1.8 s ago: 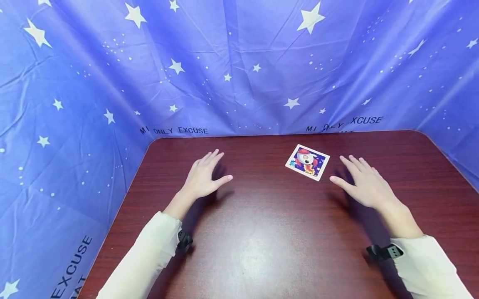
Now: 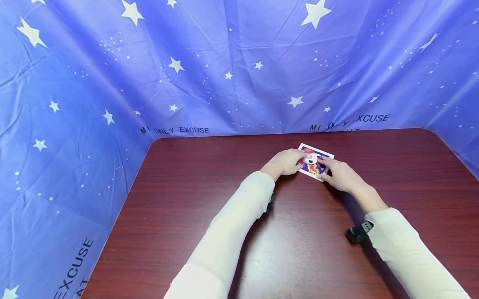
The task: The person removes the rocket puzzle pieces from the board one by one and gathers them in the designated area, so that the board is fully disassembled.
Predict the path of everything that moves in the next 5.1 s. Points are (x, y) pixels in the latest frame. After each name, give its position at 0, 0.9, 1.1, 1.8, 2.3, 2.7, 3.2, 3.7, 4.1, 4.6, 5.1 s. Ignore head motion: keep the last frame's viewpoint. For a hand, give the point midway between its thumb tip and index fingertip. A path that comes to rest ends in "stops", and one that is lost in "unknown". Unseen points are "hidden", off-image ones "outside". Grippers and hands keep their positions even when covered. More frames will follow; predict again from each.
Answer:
wooden puzzle board: (313, 162) (297, 173) (293, 178) (278, 198) (275, 207) (276, 210) stops
red and pink corner puzzle piece: (307, 150) (290, 162) (284, 166) (267, 187) (264, 195) stops
purple and white edge puzzle piece: (317, 154) (299, 164) (294, 168) (277, 188) (274, 196) stops
left hand: (308, 159) (292, 172) (286, 178) (269, 204) (267, 213) (268, 216) (270, 217) (270, 218) (269, 217) (265, 211) (266, 205)
right hand: (323, 168) (310, 179) (306, 183) (292, 204) (290, 214) (291, 218) (293, 219) (293, 218) (292, 219) (290, 224) (286, 226)

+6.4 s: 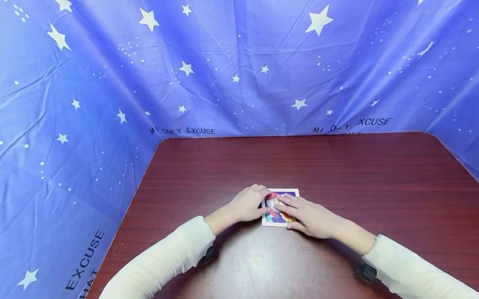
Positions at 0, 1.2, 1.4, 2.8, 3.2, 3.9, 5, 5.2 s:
red and pink corner puzzle piece: (271, 196) (271, 196) (271, 195) (272, 195) (272, 194) (272, 195) (264, 196) (258, 197)
left hand: (275, 202) (273, 196) (272, 195) (273, 194) (274, 193) (274, 193) (266, 193) (260, 194)

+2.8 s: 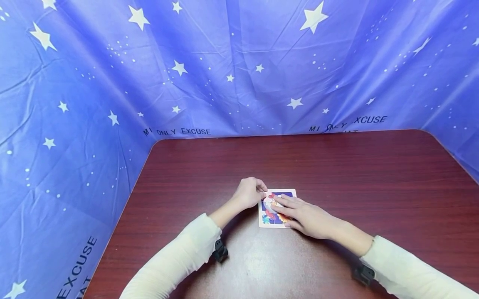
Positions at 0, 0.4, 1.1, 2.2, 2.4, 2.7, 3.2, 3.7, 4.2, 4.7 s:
red and pink corner puzzle piece: (269, 196) (269, 195) (268, 196) (261, 197) (254, 198) (246, 200) (227, 198) (214, 196) (209, 193) (205, 192)
left hand: (269, 195) (270, 194) (271, 194) (262, 194) (256, 195) (247, 196) (227, 194) (214, 193) (210, 191) (206, 190)

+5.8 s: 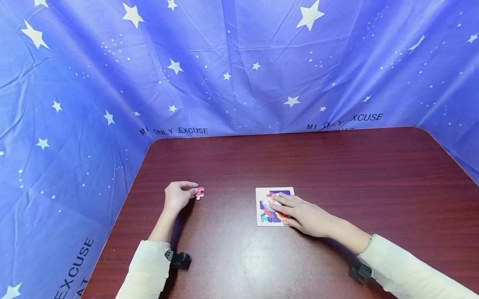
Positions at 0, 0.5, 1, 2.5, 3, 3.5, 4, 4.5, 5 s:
left hand: (199, 189) (199, 189) (199, 189) (215, 182) (247, 186) (270, 194) (273, 197) (275, 197) (275, 193)

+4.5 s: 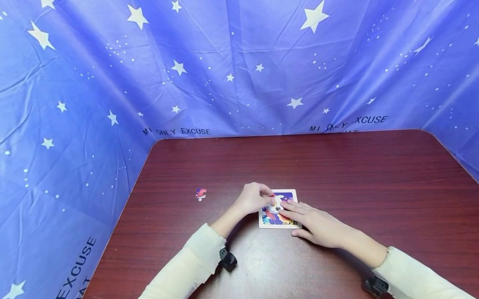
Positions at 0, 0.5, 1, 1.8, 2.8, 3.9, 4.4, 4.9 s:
purple and white edge puzzle piece: (278, 197) (278, 197) (278, 196) (276, 197) (245, 197) (221, 191) stops
left hand: (277, 199) (277, 195) (279, 196) (276, 192) (245, 195) (221, 188) stops

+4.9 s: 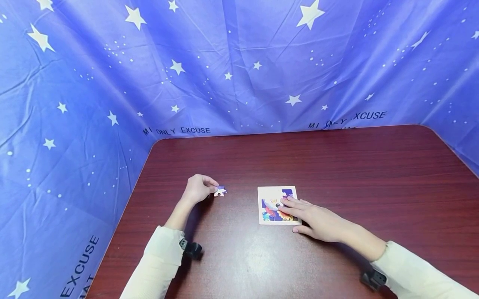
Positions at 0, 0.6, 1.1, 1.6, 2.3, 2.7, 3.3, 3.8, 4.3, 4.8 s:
left hand: (220, 189) (218, 189) (219, 189) (218, 189) (219, 191) (221, 190) (251, 188) (277, 197) (289, 199) (288, 192)

